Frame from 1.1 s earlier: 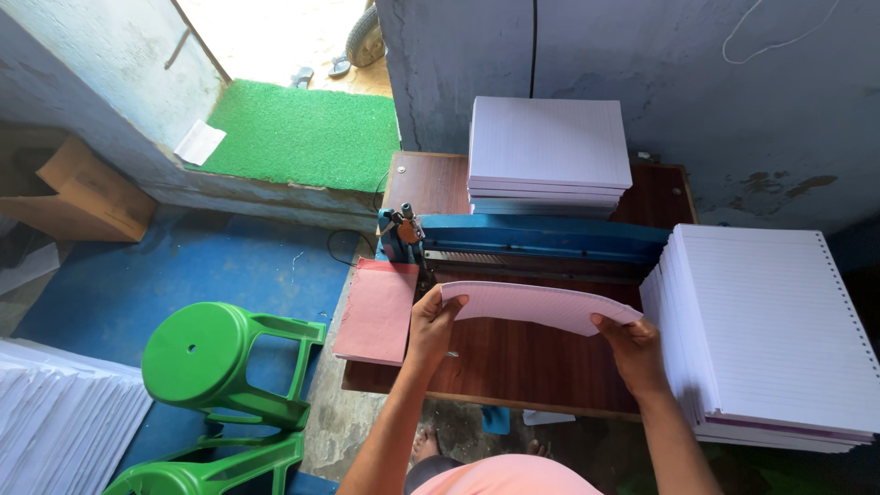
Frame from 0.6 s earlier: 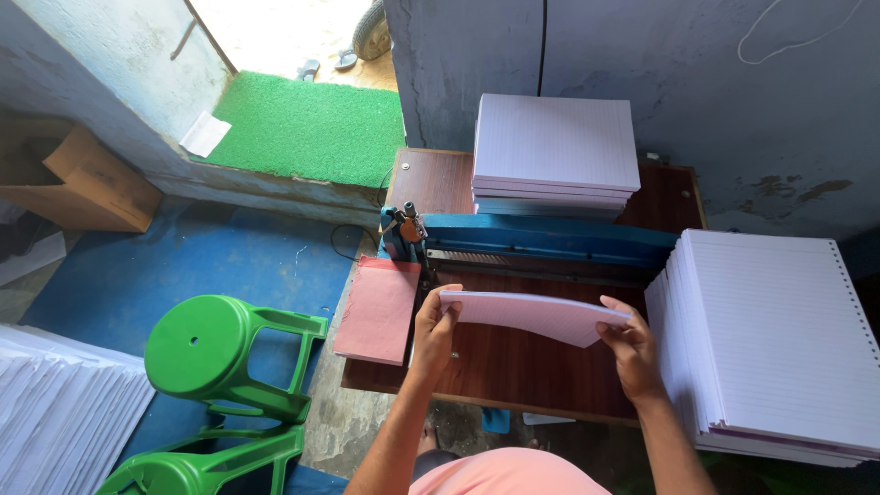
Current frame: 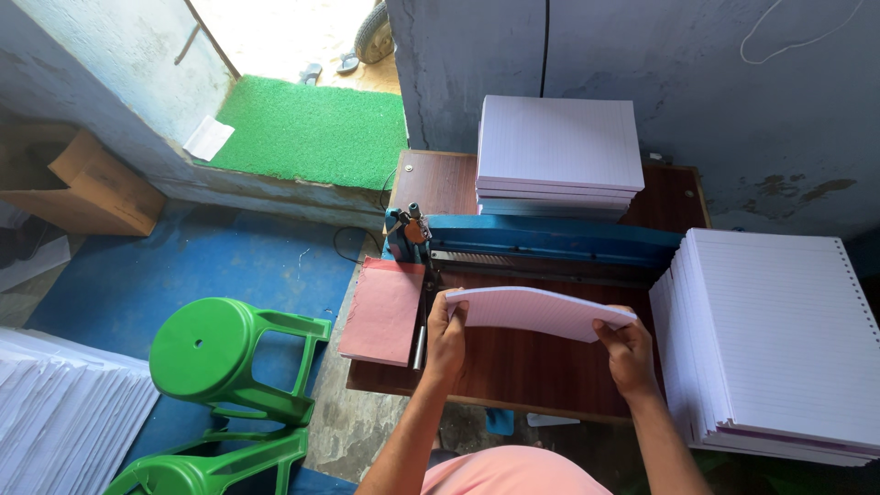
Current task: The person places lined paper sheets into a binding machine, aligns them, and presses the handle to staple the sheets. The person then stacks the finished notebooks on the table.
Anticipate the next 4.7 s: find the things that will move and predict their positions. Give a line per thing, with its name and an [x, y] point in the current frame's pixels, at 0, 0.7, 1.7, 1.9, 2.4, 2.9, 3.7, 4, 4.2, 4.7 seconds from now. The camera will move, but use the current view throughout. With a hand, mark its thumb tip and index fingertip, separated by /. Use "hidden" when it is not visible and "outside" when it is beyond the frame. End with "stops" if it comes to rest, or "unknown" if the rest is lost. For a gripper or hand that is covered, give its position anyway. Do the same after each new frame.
thin bundle of white lined paper: [538, 309] [540, 308] [541, 308] [541, 308] [542, 308] [528, 336] [530, 316] [527, 320] [524, 319] [519, 310]
left hand: [462, 303]/[469, 295] [463, 301]/[469, 297] [462, 299]/[469, 296] [463, 299]/[469, 295] [463, 299]/[470, 289] [447, 357]/[464, 343] [462, 333]/[473, 322] [452, 334]/[467, 320] [451, 328]/[465, 315] [445, 334]/[459, 307]
right hand: [597, 321]/[595, 315] [601, 317]/[601, 314] [625, 320]/[623, 315] [626, 320]/[621, 315] [635, 308]/[626, 303] [611, 368]/[608, 362] [600, 350]/[597, 343] [596, 361]/[596, 344] [592, 360]/[594, 345] [587, 336]/[584, 324]

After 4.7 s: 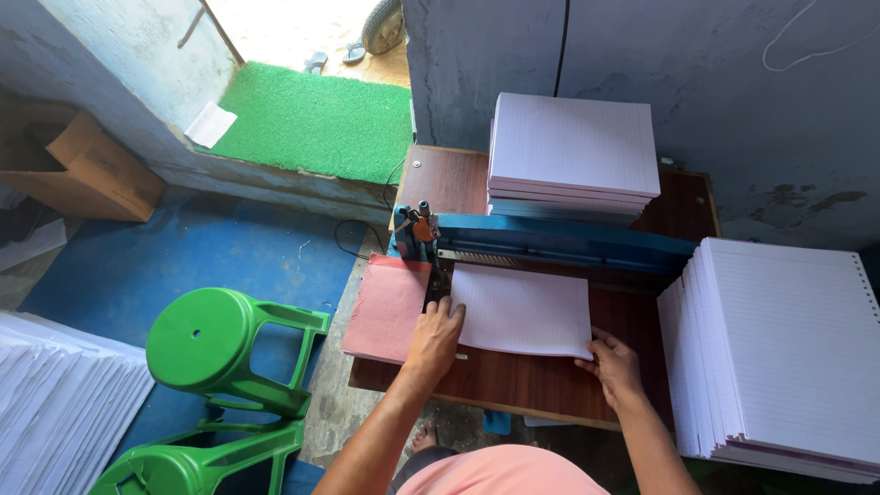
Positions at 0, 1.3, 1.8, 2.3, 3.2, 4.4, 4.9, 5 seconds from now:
thin bundle of white lined paper: [521, 311] [509, 307] [505, 307] [499, 305] [513, 311] stops
left hand: [446, 332]/[462, 306] [478, 324]/[477, 336] [471, 329]/[469, 333] [460, 330]/[464, 327] [483, 347]/[484, 342] [487, 353]/[479, 348] stops
right hand: [589, 339]/[585, 327] [565, 303]/[568, 302] [572, 302]/[575, 297] [567, 303]/[561, 301] [577, 309]/[576, 306] stops

